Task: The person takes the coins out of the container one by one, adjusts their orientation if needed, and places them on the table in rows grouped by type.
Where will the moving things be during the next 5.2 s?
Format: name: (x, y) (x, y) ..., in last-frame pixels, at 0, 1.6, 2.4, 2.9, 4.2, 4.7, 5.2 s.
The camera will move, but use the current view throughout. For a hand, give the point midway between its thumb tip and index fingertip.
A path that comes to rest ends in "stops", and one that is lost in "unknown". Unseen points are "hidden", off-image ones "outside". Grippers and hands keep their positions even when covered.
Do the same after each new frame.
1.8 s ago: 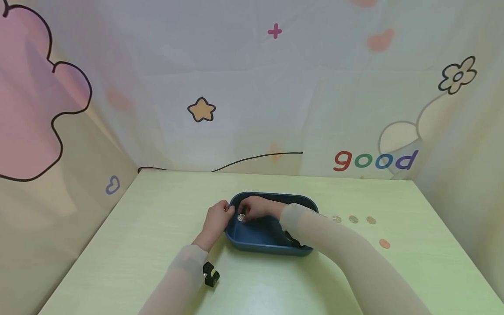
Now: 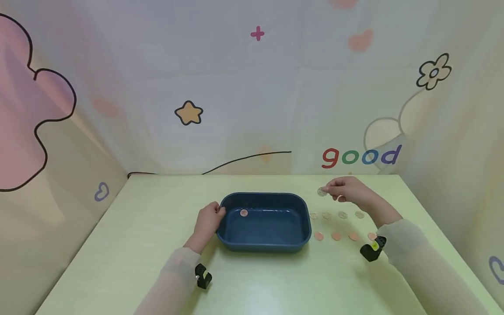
pale gold coin: (322, 191) hidden hidden hidden (379, 215) stops
copper coin: (244, 213) (244, 213) (244, 213) (244, 213) (244, 213) (239, 219) (237, 221)

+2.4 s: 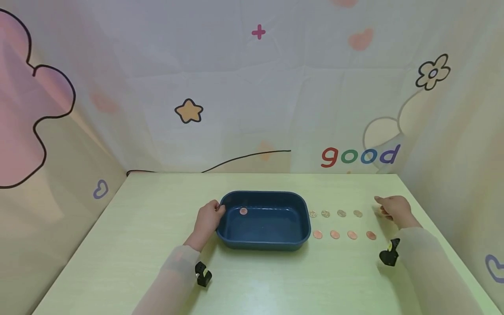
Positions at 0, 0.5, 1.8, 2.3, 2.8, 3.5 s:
copper coin: (243, 211) (243, 211) (243, 211) (238, 217) (237, 219) (249, 198)
right hand: (370, 199) (288, 178) (249, 209) (241, 213) (242, 214) (253, 195)

